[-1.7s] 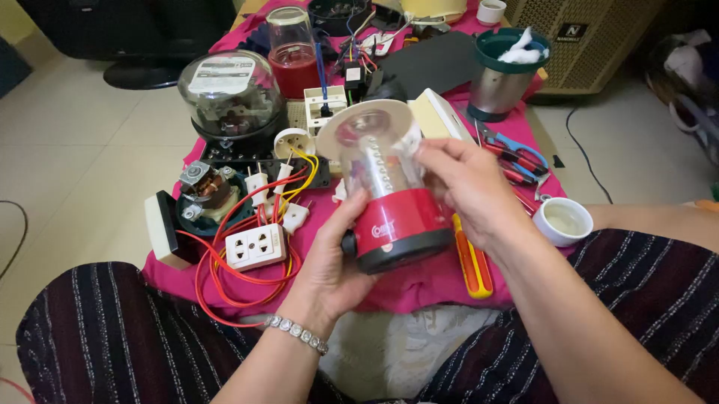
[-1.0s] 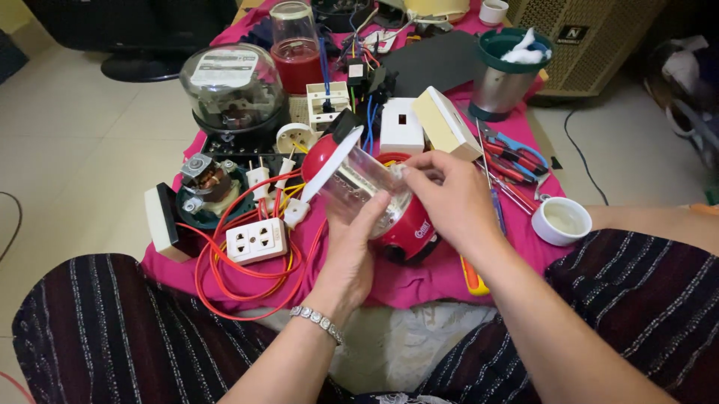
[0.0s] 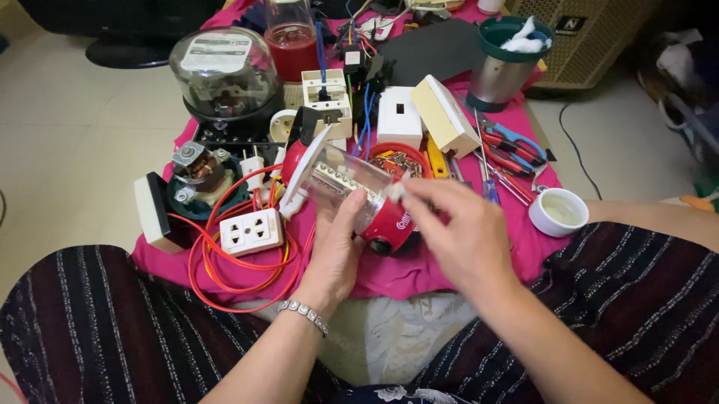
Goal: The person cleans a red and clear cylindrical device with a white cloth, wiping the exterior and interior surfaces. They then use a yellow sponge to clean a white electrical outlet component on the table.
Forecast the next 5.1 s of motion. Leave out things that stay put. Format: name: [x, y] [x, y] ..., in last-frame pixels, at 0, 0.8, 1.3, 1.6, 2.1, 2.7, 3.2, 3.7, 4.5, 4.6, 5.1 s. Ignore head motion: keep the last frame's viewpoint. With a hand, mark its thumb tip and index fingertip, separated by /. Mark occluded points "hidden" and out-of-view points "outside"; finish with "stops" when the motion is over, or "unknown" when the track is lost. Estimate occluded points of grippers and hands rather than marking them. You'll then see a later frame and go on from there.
small white cloth: [394, 192] [400, 208] [418, 182] [423, 195] [420, 181] [409, 219] [398, 173] [393, 168] [373, 205] [385, 179] [369, 222]
left hand: [369, 187]/[344, 172] [369, 192]/[349, 178] [372, 193]/[351, 175] [367, 194]/[351, 179] [365, 194]/[347, 176] [359, 197]/[363, 185] [363, 195]/[343, 178] [366, 195]/[348, 178] [364, 196]/[349, 182] [367, 195]/[349, 181] [365, 188]/[352, 177]
right hand: [410, 201]/[401, 190] [410, 215]/[404, 205] [430, 190]/[422, 181] [437, 210]/[433, 195] [433, 187]/[427, 181] [423, 226]/[417, 207] [407, 176]/[404, 175] [401, 172]/[396, 172] [385, 206]/[385, 199] [396, 186]/[395, 178] [378, 224]/[376, 214]

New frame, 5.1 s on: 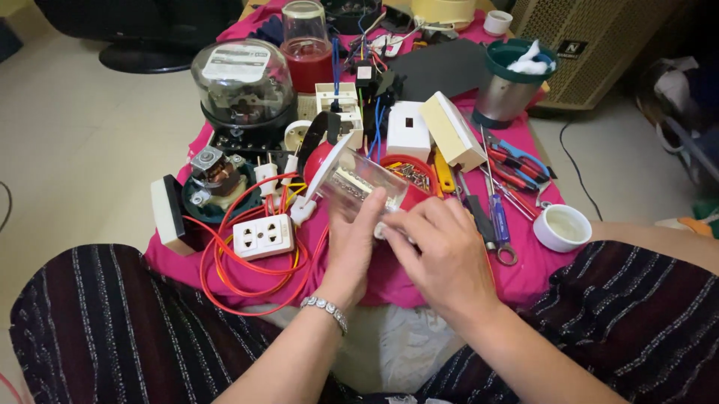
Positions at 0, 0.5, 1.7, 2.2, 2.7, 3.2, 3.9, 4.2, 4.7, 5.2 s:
red and clear lantern: [365, 192] [368, 190] [372, 192] [370, 199] [371, 199] [358, 209] stops
small white cloth: [381, 230] [392, 229] [415, 252] [446, 214] [439, 192] [427, 208] [406, 199] [389, 215] [401, 198] [413, 206]
left hand: [377, 197]/[363, 186] [377, 198]/[366, 188] [376, 197]/[363, 184] [380, 191]/[355, 186] [388, 190]/[360, 183] [389, 189]/[339, 200] [386, 208]/[348, 186] [381, 206]/[346, 187] [386, 206]/[346, 185] [382, 202]/[341, 187]
right hand: [390, 232]/[388, 223] [401, 233]/[405, 226] [418, 260]/[420, 240] [450, 219]/[449, 209] [445, 196]/[440, 191] [424, 226]/[426, 205] [414, 201]/[411, 203] [394, 219]/[395, 208] [409, 199]/[405, 198] [420, 208]/[417, 206]

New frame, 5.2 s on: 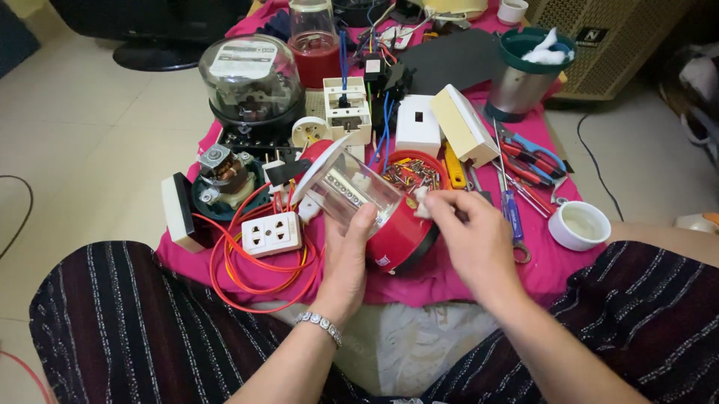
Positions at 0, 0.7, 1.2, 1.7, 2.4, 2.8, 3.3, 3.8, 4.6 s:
small white cloth: [421, 202] [423, 230] [423, 219] [415, 222] [422, 233] [428, 201] [435, 208] [433, 185] [437, 187]
left hand: [388, 198]/[347, 183] [379, 197]/[345, 183] [382, 197]/[345, 184] [384, 195]/[346, 182] [367, 204]/[351, 182] [385, 193]/[347, 182] [382, 197]/[346, 181] [383, 194]/[336, 183] [367, 209]/[346, 182]
right hand: [428, 204]/[425, 201] [426, 244]/[426, 228] [426, 227]/[425, 215] [417, 228]/[420, 219] [429, 242]/[430, 235] [430, 207]/[430, 208] [440, 212]/[439, 213] [443, 197]/[434, 178] [434, 197]/[425, 181]

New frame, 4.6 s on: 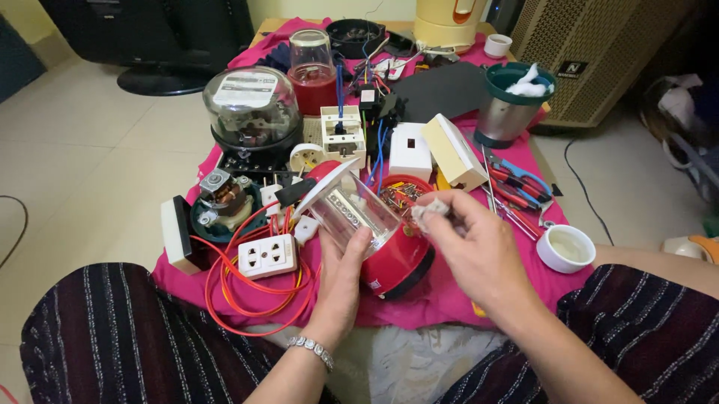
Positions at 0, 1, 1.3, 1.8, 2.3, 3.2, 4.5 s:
small white cloth: [428, 212] [431, 218] [431, 223] [427, 219] [426, 218] [423, 227] [422, 225]
left hand: [361, 233]/[341, 205] [360, 231]/[346, 205] [376, 221]/[336, 202] [375, 223]/[340, 203] [374, 220]/[333, 202] [377, 218]/[337, 200] [357, 232]/[342, 205]
right hand: [426, 222]/[417, 206] [420, 229]/[418, 223] [420, 236]/[417, 209] [416, 230]/[421, 205] [436, 226]/[420, 197] [414, 251]/[410, 212] [428, 240]/[413, 220]

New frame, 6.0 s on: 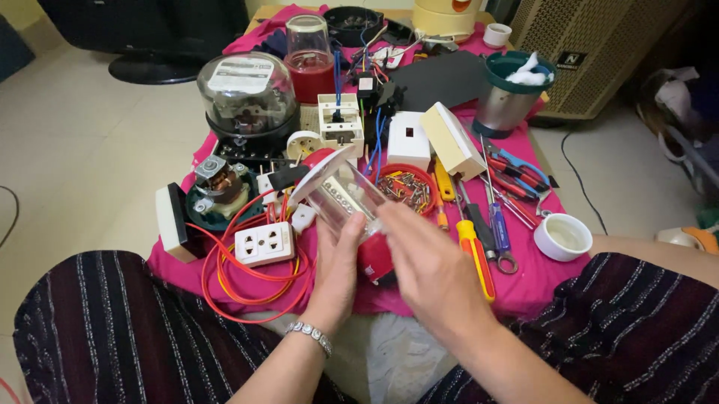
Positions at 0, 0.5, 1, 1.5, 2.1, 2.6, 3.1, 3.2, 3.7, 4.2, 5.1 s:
red and clear lantern: [352, 210] [361, 219] [361, 205] [342, 196] [355, 201] [343, 193] [332, 193] [336, 194] [335, 196] [343, 198] [359, 198]
small white cloth: hidden hidden hidden [393, 238] [402, 222] [409, 211] [394, 229] [405, 218] [380, 241] [406, 212] hidden
left hand: [369, 211]/[336, 195] [379, 213]/[339, 193] [406, 208]/[343, 204] [380, 222]/[337, 197] [388, 230]/[339, 201] [375, 209]/[332, 197] [380, 198]/[318, 196] [384, 200]/[322, 197] [381, 196]/[322, 196] [384, 203]/[326, 196] [382, 210]/[348, 192]
right hand: [397, 241]/[375, 213] [401, 203]/[390, 203] [400, 216]/[397, 217] [395, 257]/[394, 218] [412, 207]/[405, 209] [420, 222]/[412, 209] [402, 228]/[394, 223] [411, 211]/[407, 208] [386, 251]/[374, 231] [402, 202]/[398, 205] [416, 201]/[405, 209]

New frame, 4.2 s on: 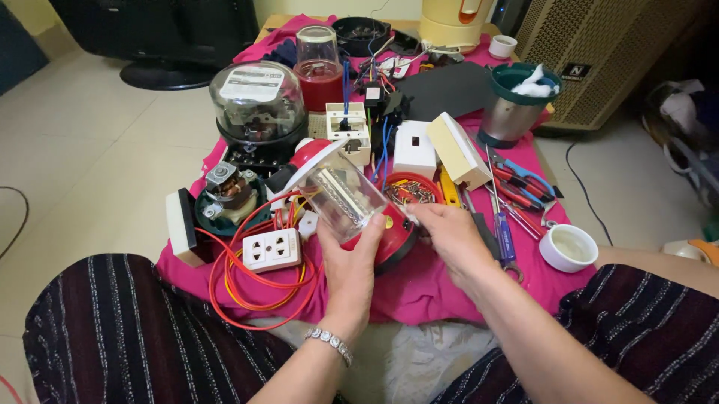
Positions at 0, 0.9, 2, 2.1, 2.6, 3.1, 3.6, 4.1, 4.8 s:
red and clear lantern: [351, 203] [366, 203] [379, 204] [368, 196] [370, 202] [352, 188] [360, 190] [348, 198] [368, 191]
small white cloth: [412, 218] hidden [418, 196] [409, 197] [406, 198] [389, 206] [397, 200] [403, 202] [419, 206]
left hand: [391, 209]/[333, 201] [389, 217]/[355, 197] [393, 232]/[368, 196] [385, 221]/[356, 186] [384, 227]/[348, 196] [370, 209]/[344, 189] [372, 211]/[348, 190] [342, 207]/[340, 185] [350, 203]/[368, 194]
right hand: [409, 208]/[405, 211] [422, 207]/[411, 215] [434, 198]/[415, 195] [420, 204]/[411, 188] [420, 201]/[408, 194] [390, 221]/[392, 183] [403, 206]/[397, 185] [413, 213]/[405, 198] [426, 208]/[421, 195]

